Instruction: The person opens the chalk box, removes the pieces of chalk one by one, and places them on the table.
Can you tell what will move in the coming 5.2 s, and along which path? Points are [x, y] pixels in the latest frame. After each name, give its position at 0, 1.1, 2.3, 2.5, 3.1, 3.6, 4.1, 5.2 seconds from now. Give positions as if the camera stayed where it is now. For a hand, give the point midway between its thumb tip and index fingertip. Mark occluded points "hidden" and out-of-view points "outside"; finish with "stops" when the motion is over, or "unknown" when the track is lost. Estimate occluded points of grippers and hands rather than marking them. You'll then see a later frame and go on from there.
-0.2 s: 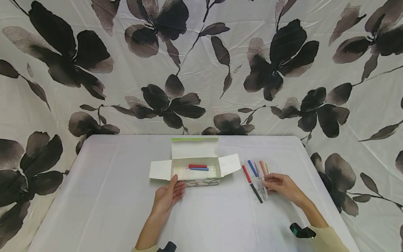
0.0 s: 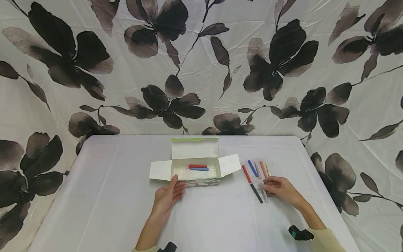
right hand: [256, 183] [253, 170] [217, 154] [209, 156] [191, 172] [189, 178] [191, 178] [198, 158]

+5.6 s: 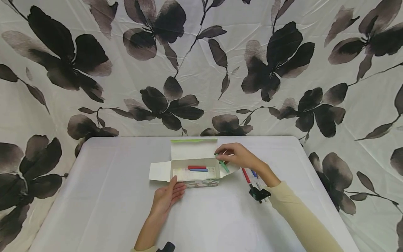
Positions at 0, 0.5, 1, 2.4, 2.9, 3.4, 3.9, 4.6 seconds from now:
green chalk stick: [223, 165] [242, 165] [258, 170] [267, 190] stops
right hand: [210, 156] [230, 154] [248, 160] [259, 176] [256, 163] [244, 152] [221, 151] [197, 163]

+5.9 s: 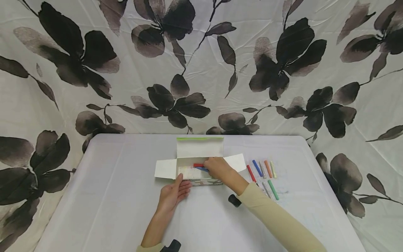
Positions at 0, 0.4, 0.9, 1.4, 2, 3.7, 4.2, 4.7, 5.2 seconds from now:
blue chalk stick: [203, 169] [202, 168] [206, 167] [215, 161] [234, 159] [276, 182] [279, 187] stops
right hand: [203, 169] [199, 169] [200, 168] [208, 162] [227, 158] [269, 180] [271, 187] [271, 181] [264, 168]

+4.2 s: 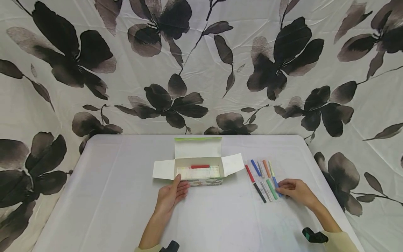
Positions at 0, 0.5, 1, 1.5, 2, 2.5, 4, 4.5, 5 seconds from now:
right hand: [270, 187] [269, 181] [262, 167] [251, 156] [232, 151] [211, 154] [195, 170] stops

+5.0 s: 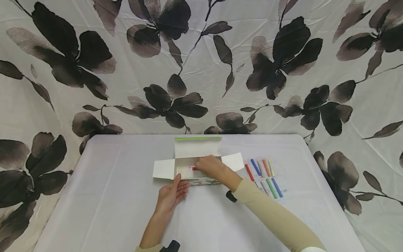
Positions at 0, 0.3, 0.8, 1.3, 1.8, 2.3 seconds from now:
red chalk stick: [197, 169] [201, 167] [207, 160] [222, 157] [240, 157] [257, 161]
right hand: [196, 168] [199, 168] [202, 162] [216, 158] [233, 157] [249, 160]

